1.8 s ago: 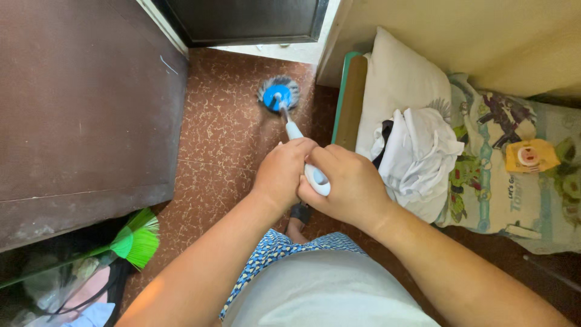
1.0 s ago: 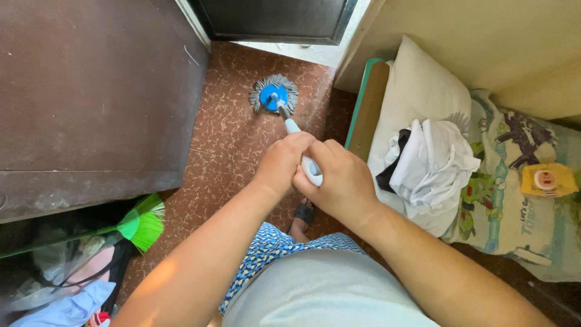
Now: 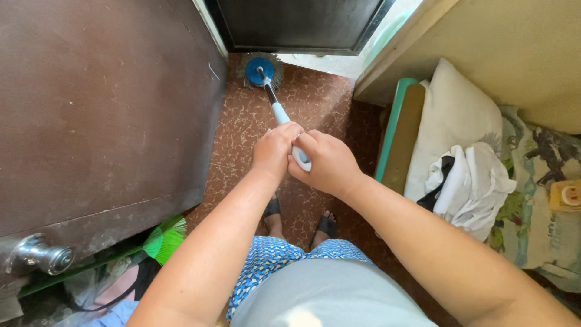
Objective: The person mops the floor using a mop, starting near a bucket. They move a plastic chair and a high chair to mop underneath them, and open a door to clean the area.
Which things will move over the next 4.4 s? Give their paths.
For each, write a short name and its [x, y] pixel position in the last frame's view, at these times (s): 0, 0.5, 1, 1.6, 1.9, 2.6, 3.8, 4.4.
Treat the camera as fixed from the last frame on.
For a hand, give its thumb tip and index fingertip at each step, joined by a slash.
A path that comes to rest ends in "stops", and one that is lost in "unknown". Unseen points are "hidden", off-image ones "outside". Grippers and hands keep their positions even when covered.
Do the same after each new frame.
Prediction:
blue spin mop with white handle: [273, 100] [234, 95] [218, 112] [215, 128] [229, 111] [279, 110] [329, 146] [376, 250]
left hand: [297, 140]/[302, 136] [260, 136]/[268, 136] [242, 162]/[247, 149] [249, 175]/[254, 155] [260, 162]/[267, 155] [287, 161]/[299, 143] [325, 202]/[339, 184] [370, 270]/[380, 262]
right hand: [290, 160]/[296, 147] [248, 160]/[252, 145] [224, 179]/[230, 163] [218, 185]/[223, 178] [238, 181]/[241, 176] [254, 175]/[256, 174] [309, 210]/[310, 209] [354, 317]/[360, 323]

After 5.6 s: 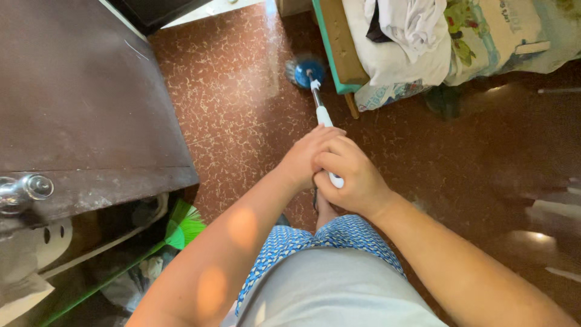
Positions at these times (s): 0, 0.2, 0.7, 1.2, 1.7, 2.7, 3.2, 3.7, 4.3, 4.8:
blue spin mop with white handle: [319, 103] [319, 138] [300, 157] [263, 158] [251, 158] [230, 115] [218, 131] [243, 145] [251, 137] [211, 124]
left hand: [337, 170]/[346, 146] [342, 197]/[352, 176] [334, 208]/[339, 189] [296, 200]/[296, 180] [290, 200]/[287, 179] [269, 140]/[271, 138] [272, 154]/[267, 146] [301, 162]/[294, 158] [310, 155]/[301, 145] [261, 149]/[260, 141]
right hand: [320, 172]/[319, 169] [321, 201]/[320, 200] [317, 232]/[314, 231] [271, 233]/[270, 232] [267, 232]/[266, 232] [260, 165]/[262, 145] [255, 171]/[259, 155] [285, 190]/[291, 178] [298, 166]/[304, 151] [259, 173]/[260, 159]

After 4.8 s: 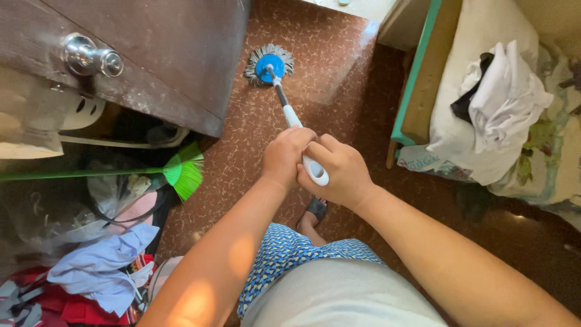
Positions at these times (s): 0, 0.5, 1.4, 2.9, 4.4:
blue spin mop with white handle: [283, 101] [237, 89] [232, 95] [207, 19] [280, 109]
left hand: [309, 148]/[312, 141] [269, 143]/[271, 136] [264, 156]/[270, 141] [241, 98]/[235, 69] [298, 183]/[305, 159]
right hand: [300, 169]/[309, 158] [249, 157]/[256, 145] [236, 162]/[246, 154] [226, 90]/[222, 72] [274, 176]/[276, 165]

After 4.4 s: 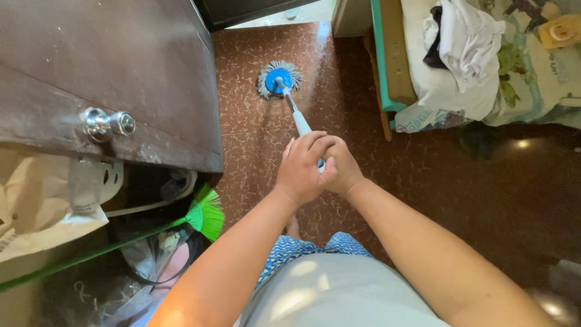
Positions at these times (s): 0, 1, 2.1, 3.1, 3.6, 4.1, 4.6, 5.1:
blue spin mop with white handle: [294, 107] [407, 220] [421, 251] [347, 237] [330, 258] [310, 281] [262, 245] [250, 215]
left hand: [334, 162]/[332, 140] [384, 283]/[371, 247] [444, 292]/[443, 277] [370, 263]/[371, 256] [357, 277]/[356, 270] [341, 295]/[340, 285] [292, 264]/[296, 257] [282, 237]/[288, 230]
right hand: [308, 169]/[305, 158] [407, 269]/[412, 263] [445, 318]/[451, 302] [378, 302]/[379, 288] [363, 319]/[364, 302] outside/[346, 325] [294, 315]/[293, 300] [273, 293]/[275, 276]

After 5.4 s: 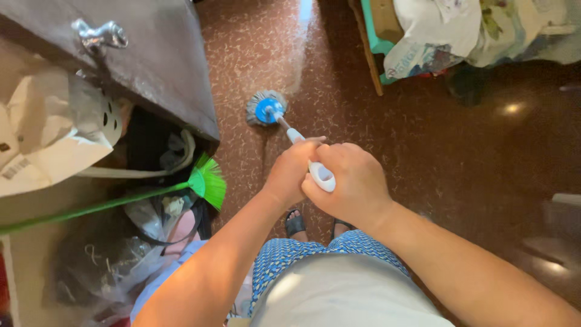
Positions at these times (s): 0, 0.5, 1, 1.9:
blue spin mop with white handle: [285, 125] [356, 114] [414, 119] [512, 156]
left hand: [324, 146]/[326, 142] [363, 173]/[369, 162] [401, 179]/[416, 154] [498, 215]/[507, 202]
right hand: [310, 178]/[318, 165] [359, 182]/[365, 171] [414, 171]/[422, 163] [531, 226]/[538, 219]

